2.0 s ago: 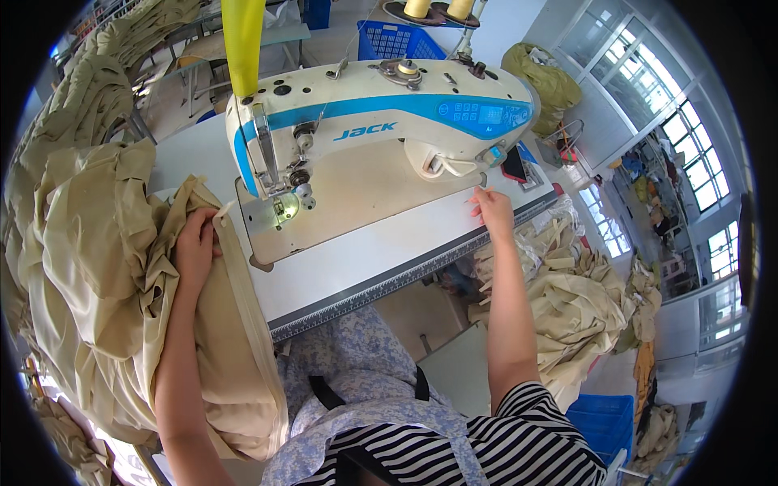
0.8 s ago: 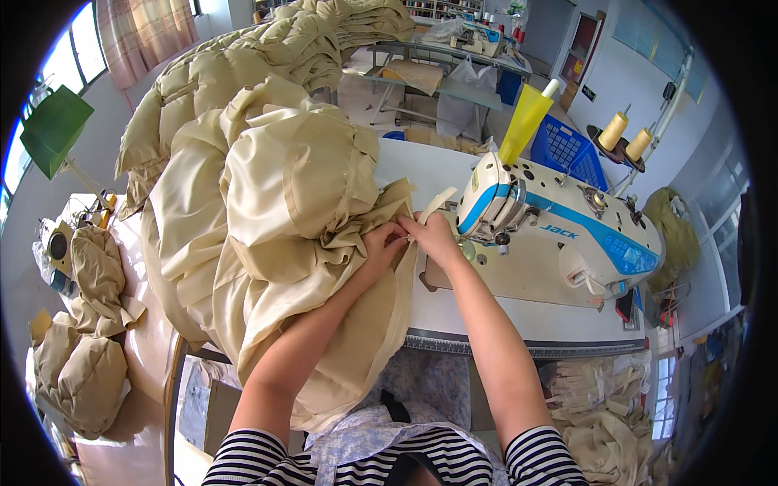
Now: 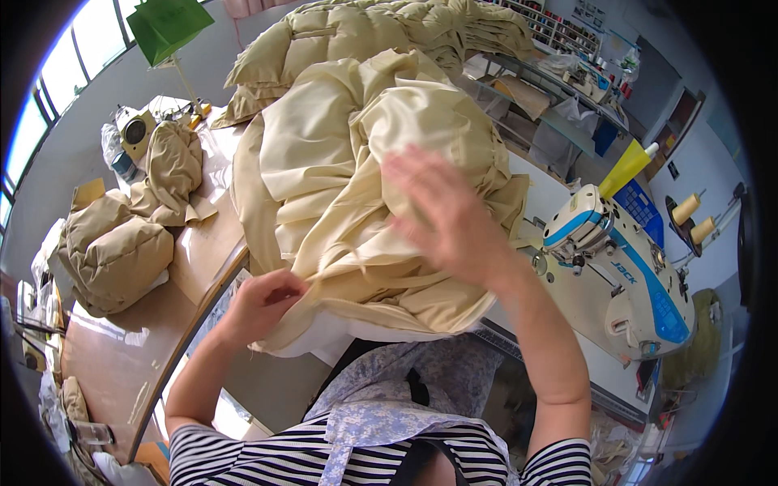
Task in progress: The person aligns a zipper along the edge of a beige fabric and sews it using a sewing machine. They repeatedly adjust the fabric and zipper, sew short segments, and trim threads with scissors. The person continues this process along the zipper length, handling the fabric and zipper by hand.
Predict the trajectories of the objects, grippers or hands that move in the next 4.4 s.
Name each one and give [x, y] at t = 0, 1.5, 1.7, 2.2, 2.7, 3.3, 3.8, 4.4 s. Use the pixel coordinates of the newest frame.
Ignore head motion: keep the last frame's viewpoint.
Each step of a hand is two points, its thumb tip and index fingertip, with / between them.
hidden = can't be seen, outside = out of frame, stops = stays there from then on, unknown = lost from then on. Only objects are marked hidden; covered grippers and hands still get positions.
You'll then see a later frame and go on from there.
beige padded jacket piece: [377, 207] [374, 219] [368, 216] [375, 205] [366, 220] [320, 246] [367, 157] [389, 202]
beige zipper: [395, 322] [432, 348] [428, 340] [465, 288] [365, 381] [469, 322] [438, 330] [396, 339]
left hand: [297, 301]/[301, 294] [389, 265]/[408, 234] [387, 277]/[400, 250] [363, 302]/[364, 316] [333, 267]/[340, 275] [170, 238]/[154, 210] [195, 30]/[201, 13] [464, 184]/[464, 196]
right hand: [393, 220]/[388, 166] [404, 283]/[410, 281] [406, 285]/[419, 284] [507, 210]/[507, 219] [368, 389]/[355, 373] [442, 191]/[438, 194] [356, 294]/[359, 274] [422, 313]/[402, 312]

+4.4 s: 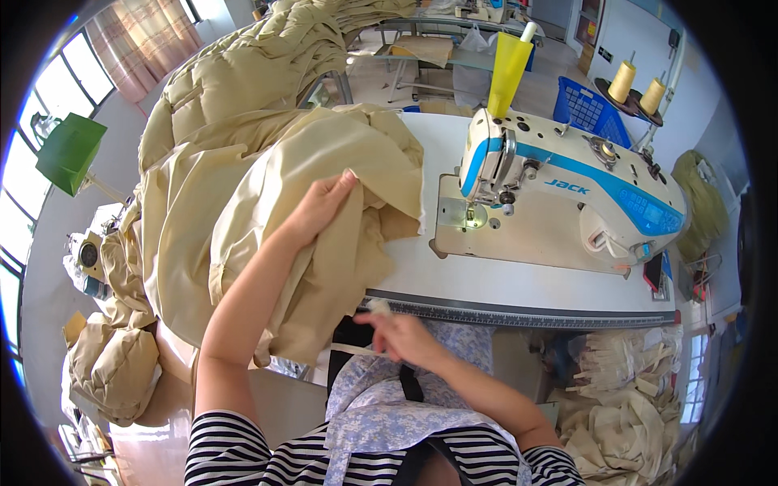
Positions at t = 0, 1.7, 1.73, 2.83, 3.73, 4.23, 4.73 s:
beige padded jacket piece: [286, 231] [344, 244] [343, 245] [338, 273] stops
beige zipper: [359, 349] hidden hidden [466, 341] [456, 328] [436, 308] [454, 292]
left hand: [351, 176]/[363, 186] [454, 164]/[454, 160] [452, 167]/[453, 161] [468, 320]/[464, 314] [453, 316]/[450, 316] [444, 229]/[437, 231] [466, 225]/[461, 222]
right hand: [371, 316]/[357, 320] [425, 355]/[420, 357] [423, 358]/[419, 360] [436, 337]/[427, 360] [442, 331]/[437, 327] [419, 385]/[409, 387] [441, 344]/[433, 334]

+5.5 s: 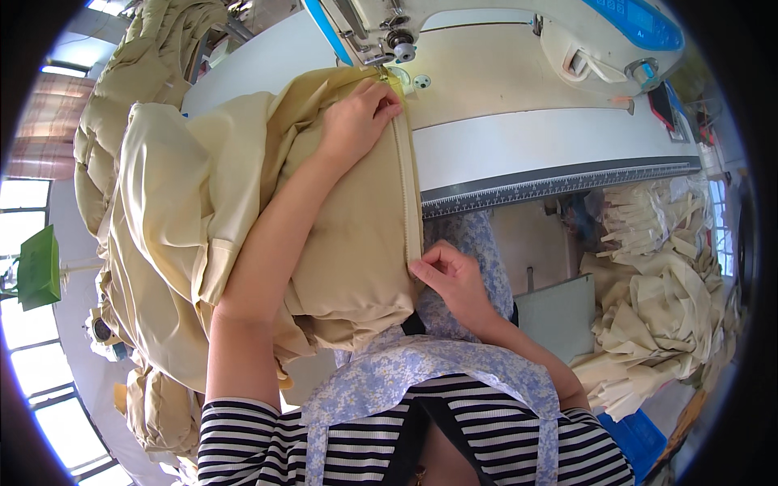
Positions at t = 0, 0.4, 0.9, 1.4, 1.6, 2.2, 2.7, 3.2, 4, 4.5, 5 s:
beige padded jacket piece: [267, 219] [269, 214] [270, 217] [258, 214] [260, 208] [269, 207] [264, 212] [258, 206] [262, 189] stops
beige zipper: [408, 194] [407, 198] [408, 201] [415, 196] [415, 193] [418, 199] [418, 198] [419, 160] [424, 172] stops
left hand: [398, 109]/[391, 105] [397, 109]/[389, 104] [399, 111]/[400, 101] [408, 162]/[404, 132] [409, 167]/[403, 131] unknown
right hand: [411, 268]/[415, 273] [409, 266]/[415, 273] [409, 266]/[416, 276] [420, 276]/[427, 278] [420, 276]/[428, 278] [419, 275]/[427, 280] [420, 275]/[430, 279] [413, 90]/[422, 81] [415, 80]/[418, 73] [411, 80]/[411, 63] [400, 72]/[402, 46]

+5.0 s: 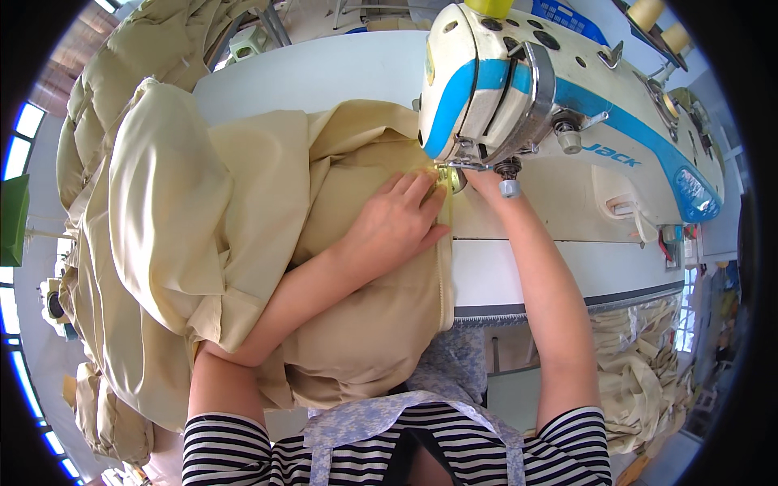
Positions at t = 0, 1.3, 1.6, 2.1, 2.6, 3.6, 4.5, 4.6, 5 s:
beige padded jacket piece: [274, 243] [241, 303] [204, 250] [247, 225] [266, 230] [278, 228] [274, 211] [273, 211] [267, 206]
beige zipper: [445, 267] [452, 298] [438, 274] [434, 286] [449, 309] [410, 311] [429, 286] [429, 286] [436, 285]
left hand: [440, 226]/[444, 189] [96, 338]/[95, 324] unknown
right hand: [446, 142]/[457, 113] [413, 363]/[411, 366] [403, 361]/[412, 357] [404, 374]/[411, 389] [428, 391]/[434, 393] [443, 312]/[437, 281] [440, 328]/[436, 322] stops

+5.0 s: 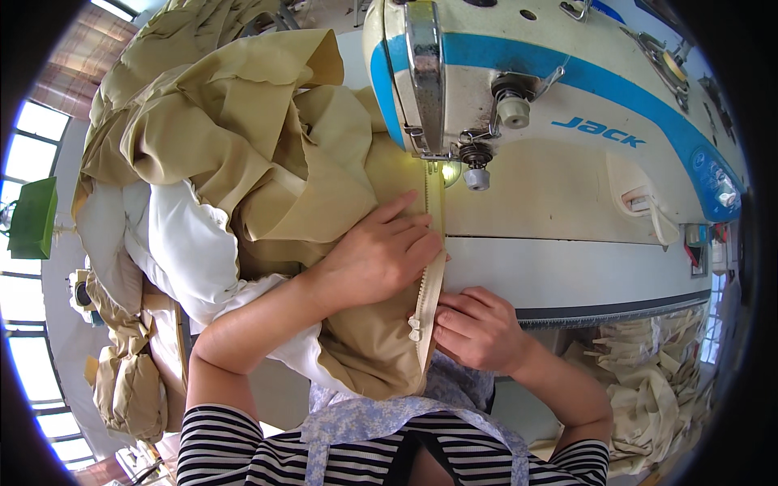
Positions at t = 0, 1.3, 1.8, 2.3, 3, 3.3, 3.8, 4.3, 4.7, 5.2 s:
beige padded jacket piece: [261, 207] [274, 189] [265, 191] [251, 172] [259, 189] [258, 188] [268, 180] [269, 179] [253, 174] [238, 186]
beige zipper: [429, 286] [421, 276] [430, 270] [429, 249] [421, 288] [417, 276] [418, 273] [428, 272] [432, 257] [439, 207]
left hand: [424, 256]/[433, 239] [403, 264]/[416, 249] [413, 256]/[421, 243] [417, 207]/[421, 191] [405, 250]/[418, 228] [402, 256]/[415, 239] [406, 250]/[425, 230] [412, 257]/[430, 241] [412, 234]/[428, 214] [304, 235]/[273, 237]
right hand: [436, 332]/[429, 323] [427, 337]/[425, 327] [427, 331]/[410, 315] [430, 277]/[414, 261] [404, 370]/[390, 359] [430, 317]/[424, 304] [427, 331]/[425, 321] [427, 333]/[428, 325] [430, 305]/[428, 294] [384, 315]/[385, 251]

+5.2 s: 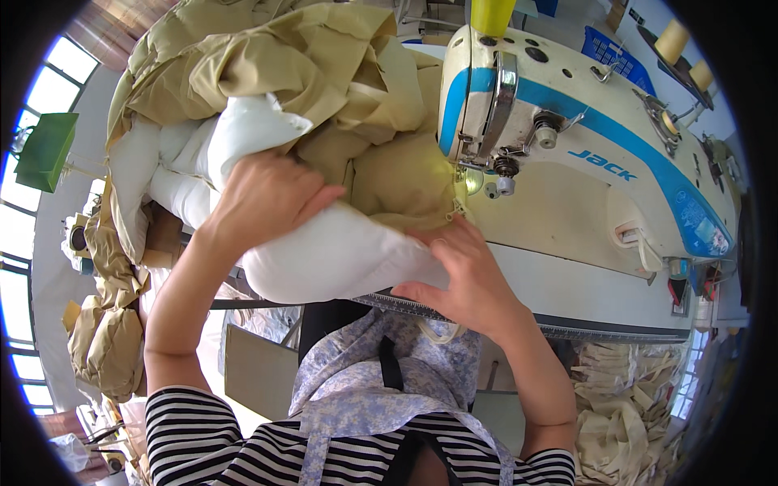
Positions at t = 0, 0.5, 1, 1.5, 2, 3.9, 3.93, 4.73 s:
beige padded jacket piece: [292, 152] [284, 197] [272, 200] [273, 197] [274, 194] stops
beige zipper: [457, 213] [459, 253] [464, 265] [472, 260] [464, 222] [458, 210] [458, 210] [455, 221]
left hand: [345, 208]/[314, 206] [398, 231]/[417, 191] [421, 215]/[443, 200] [445, 199]/[448, 182] [449, 194]/[448, 193] [445, 179]/[438, 178] [445, 176]/[439, 175] [432, 182]/[443, 156]
right hand: [399, 297]/[410, 238] [372, 368]/[370, 354] [364, 362]/[358, 345] [465, 217]/[470, 196] [456, 225]/[464, 202] [448, 236]/[455, 213] [447, 235]/[455, 213] [439, 274]/[446, 238]

